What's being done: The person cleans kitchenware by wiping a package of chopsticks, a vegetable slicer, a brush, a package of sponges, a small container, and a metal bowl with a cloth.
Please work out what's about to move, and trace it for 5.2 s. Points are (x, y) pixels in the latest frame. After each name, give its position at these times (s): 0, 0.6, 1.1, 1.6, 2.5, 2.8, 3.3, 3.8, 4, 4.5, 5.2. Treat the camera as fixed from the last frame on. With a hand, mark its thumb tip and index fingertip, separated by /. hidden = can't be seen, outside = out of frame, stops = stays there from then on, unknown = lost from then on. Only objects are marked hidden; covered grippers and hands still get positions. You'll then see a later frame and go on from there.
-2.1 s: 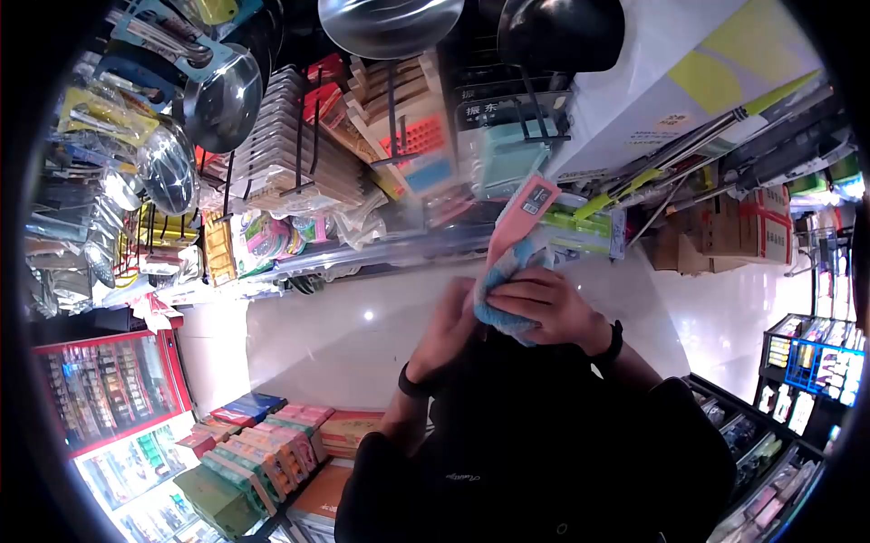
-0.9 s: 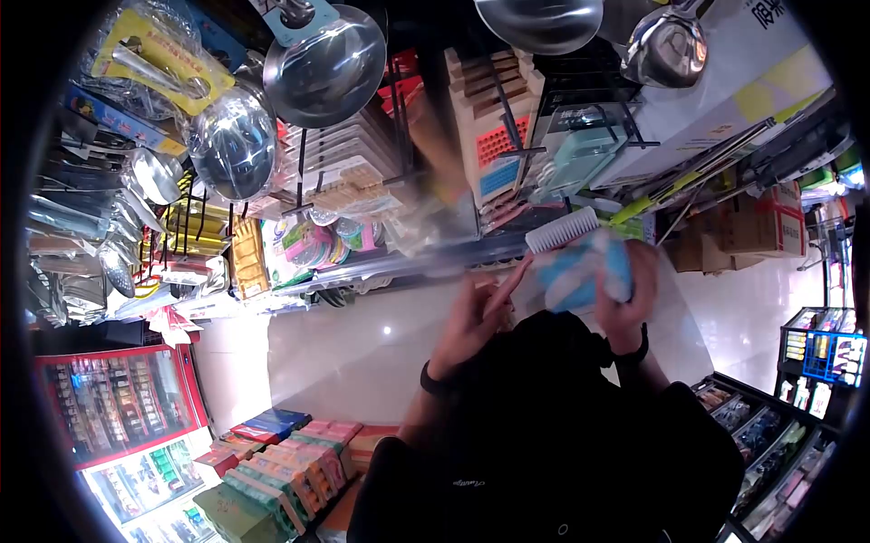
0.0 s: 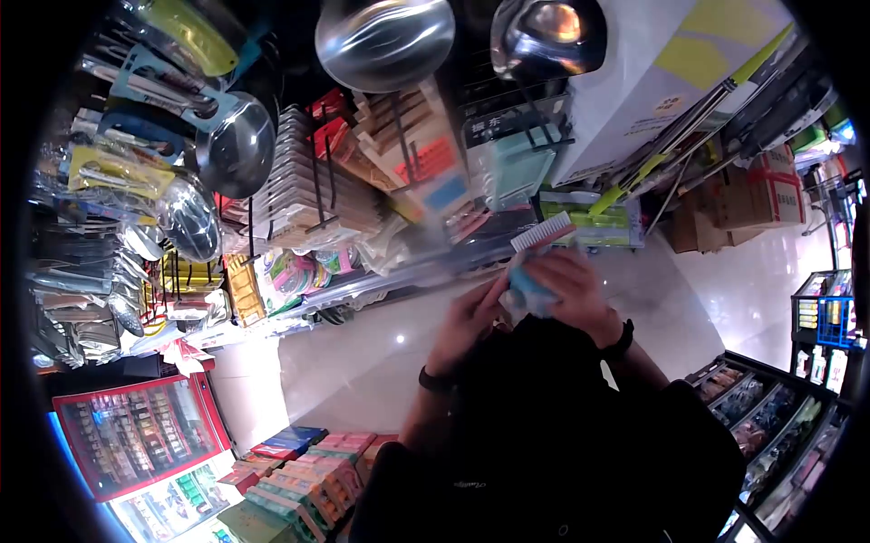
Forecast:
pink scrub brush: (521, 255) (544, 233) (535, 253) (527, 264) (472, 245) (483, 233) (484, 227) (498, 220) (498, 219) (500, 220) (463, 235)
blue and white cloth: (533, 282) (545, 263) (574, 242) (532, 301) (548, 304) (548, 307) (554, 305) (560, 303) (560, 303) (559, 304) (534, 292)
left hand: (496, 313)/(502, 281) (527, 299)/(531, 284) (528, 301)/(524, 274) (512, 301)/(516, 290) (467, 274)/(470, 260) (483, 259)/(481, 243) (465, 251)/(469, 246) (467, 245)/(471, 244) (473, 245)/(478, 231) (476, 237)/(476, 231) (460, 252)/(464, 253)
right hand: (542, 291)/(529, 266) (544, 297)/(529, 267) (581, 247)/(574, 221) (545, 312)/(520, 298) (556, 307)/(545, 280) (558, 312)/(547, 283) (565, 307)/(553, 281) (571, 303)/(558, 278) unknown

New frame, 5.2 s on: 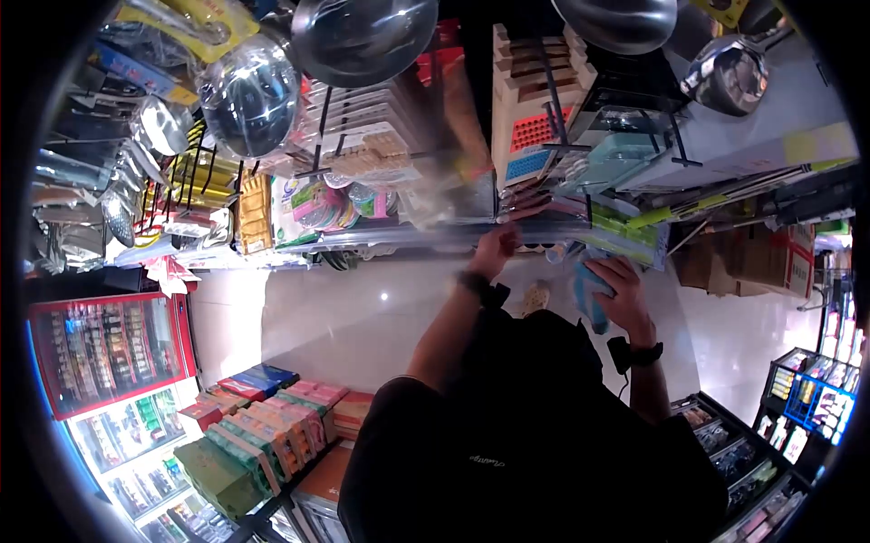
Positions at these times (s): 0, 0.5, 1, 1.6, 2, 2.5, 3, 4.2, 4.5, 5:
blue and white cloth: (590, 288) (565, 282) (558, 279) (555, 278) (557, 278) (495, 243) (529, 259) (574, 283) (584, 279) (532, 260)
sponge package with bear label: hidden hidden (429, 199) (450, 217) (466, 234) (483, 242) (503, 245) (488, 247) (494, 242) (517, 235)
left hand: (508, 227)/(511, 229) (413, 205)/(414, 200) (424, 191)/(431, 201) (449, 239)/(452, 226) (454, 268)/(459, 244) (469, 297)/(460, 260) (484, 313)/(473, 270) (460, 331)/(456, 257) (465, 323)/(459, 259) (485, 312)/(471, 251)
right hand: (601, 291)/(590, 264) (580, 284)/(566, 255) (572, 282)/(558, 254) (570, 280)/(554, 252) (572, 276)/(558, 248) (502, 297)/(474, 277) (532, 276)/(521, 242) (561, 289)/(561, 255) (578, 273)/(583, 247) (524, 317)/(502, 304)

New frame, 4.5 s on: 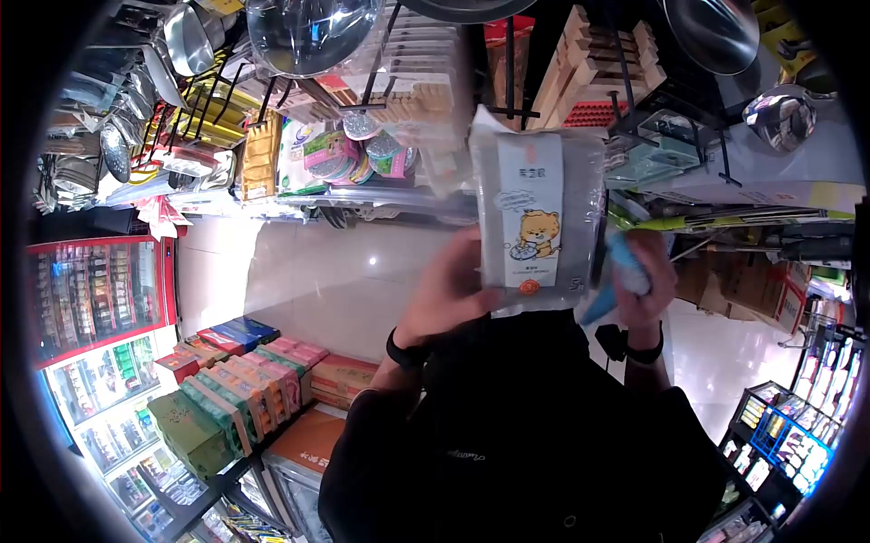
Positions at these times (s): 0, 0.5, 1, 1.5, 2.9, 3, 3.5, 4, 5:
blue and white cloth: (621, 270) (579, 242) (616, 243) (658, 252) (616, 263) (609, 267) (571, 247) (589, 255) (428, 271)
sponge package with bear label: (538, 217) (562, 215) (567, 221) (567, 224) (516, 220) (534, 230) (529, 267) (519, 248) (378, 190)
left hand: (497, 297)/(498, 229) (518, 288)/(510, 222) (520, 299)/(523, 229) (523, 303)/(525, 230) (473, 278)/(459, 207) (494, 279)/(492, 214) (531, 300)/(529, 238) (495, 267)/(491, 212) (398, 251)/(348, 163)
right hand: (614, 263)/(628, 238) (560, 298)/(544, 281) (615, 271)/(610, 242) (656, 264)/(673, 233) (608, 262)/(618, 226) (595, 273)/(602, 237) (567, 295)/(572, 255) (580, 290)/(588, 265) (439, 284)/(406, 248)

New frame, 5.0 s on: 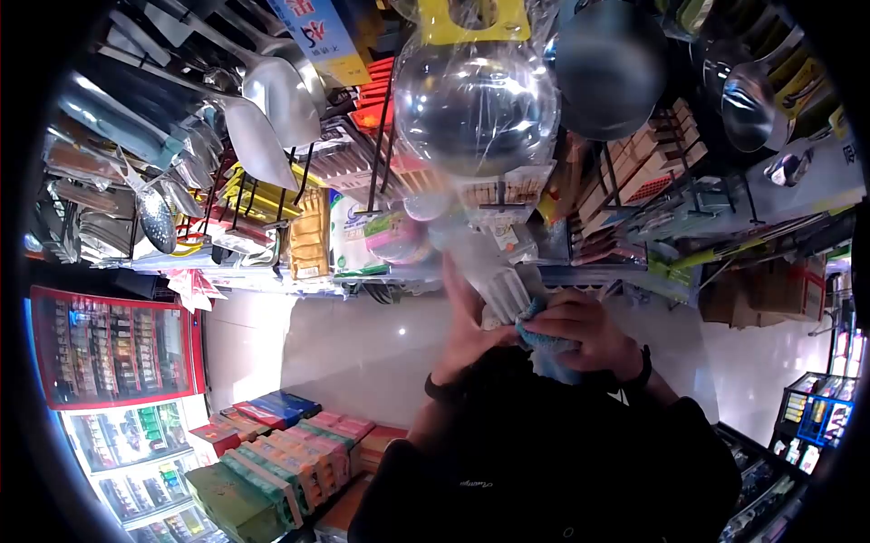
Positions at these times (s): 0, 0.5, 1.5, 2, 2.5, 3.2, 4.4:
blue and white cloth: (546, 345) (522, 262) (538, 303) (603, 289) (609, 307) (634, 339) (631, 337)
sponge package with bear label: (491, 277) (488, 280) (481, 277) (562, 290) (571, 308) (527, 259) (503, 246)
left hand: (520, 330)/(451, 250) (510, 334)/(462, 244) (463, 310)/(480, 271) (557, 321)/(553, 277) (569, 322)/(562, 284) (547, 277)/(525, 250) (525, 267)/(482, 246)
right hand: (553, 354)/(529, 328) (523, 311)/(504, 284) (547, 345)/(526, 324) (601, 328)/(596, 298) (608, 329)/(598, 309) (635, 343)/(624, 323) (633, 338)/(623, 318)

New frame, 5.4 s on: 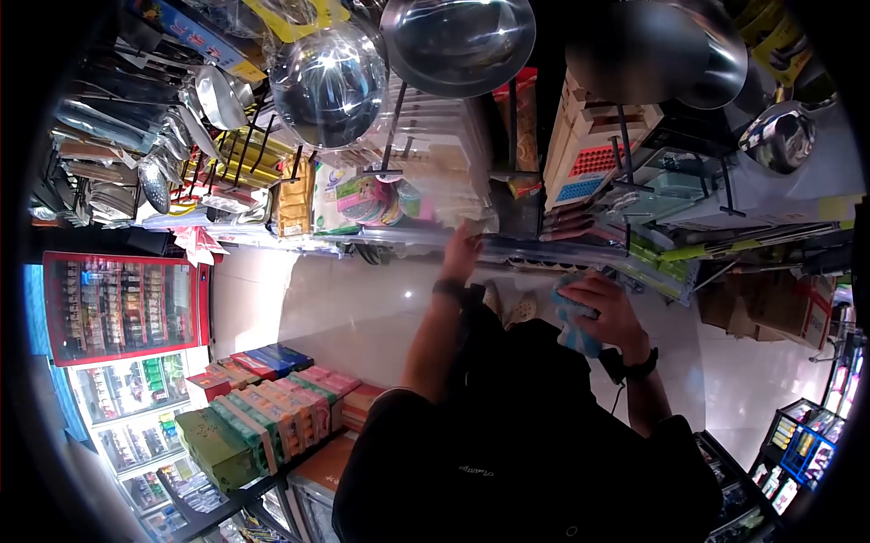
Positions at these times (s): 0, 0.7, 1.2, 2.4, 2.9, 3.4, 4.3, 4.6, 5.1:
blue and white cloth: hidden (571, 315) (531, 279) (352, 285) (359, 270) (343, 290) (361, 296) (363, 296) (368, 297)
sponge package with bear label: (474, 220) (462, 243) (475, 280) (365, 264) (347, 264) (350, 248) (329, 247) (370, 272) (345, 284)
left hand: (470, 228)/(472, 224) (445, 274)/(445, 253) (437, 302)/(437, 287) (345, 301)/(341, 283) (323, 298)/(318, 278) (335, 292)/(323, 274) (302, 284)/(309, 261) (324, 299)/(341, 266) (328, 297)/(351, 275)

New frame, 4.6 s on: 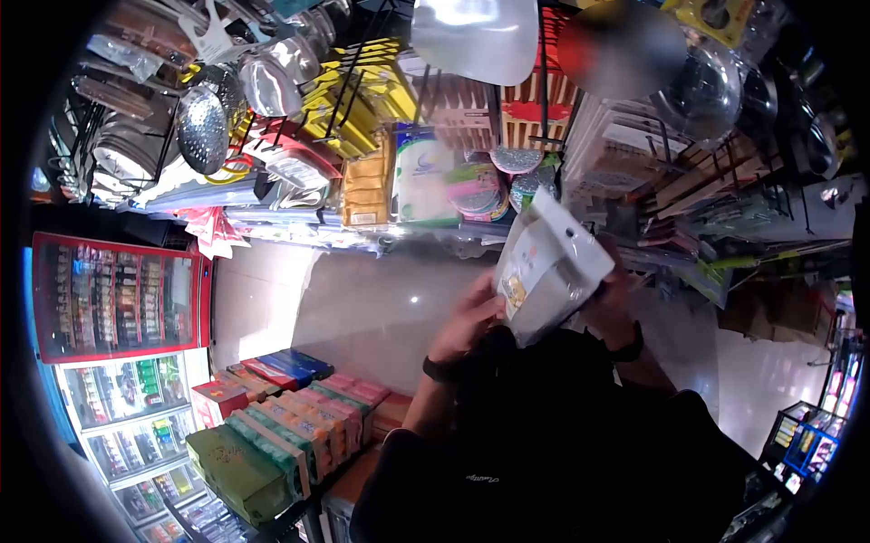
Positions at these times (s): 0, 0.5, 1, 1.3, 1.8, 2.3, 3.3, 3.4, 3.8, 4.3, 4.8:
blue and white cloth: (553, 294) (557, 295) (562, 279) (600, 308) (640, 303) (667, 304) (643, 299) (631, 298) (584, 301) (557, 317) (561, 317)
sponge package with bear label: (548, 267) (512, 280) (518, 271) (552, 270) (582, 243) (579, 226) (589, 215) stops
left hand: (500, 298)/(501, 259) (510, 296)/(515, 270) (529, 289)/(541, 266) (531, 269)/(547, 273) (568, 246)/(558, 245) (572, 244)/(563, 229) (496, 234)/(491, 230) (474, 227)/(471, 224) (467, 201)/(460, 204) (463, 190)/(465, 194) (464, 196)/(463, 209)
right hand: (564, 281)/(570, 253) (559, 302)/(548, 272) (564, 323)/(550, 294) (602, 311)/(593, 285) (640, 302)/(635, 276) (670, 300)/(666, 277) (647, 296)/(639, 270) (637, 296)/(628, 270) (592, 302)/(583, 271) (567, 314)/(563, 282) (573, 313)/(571, 282)

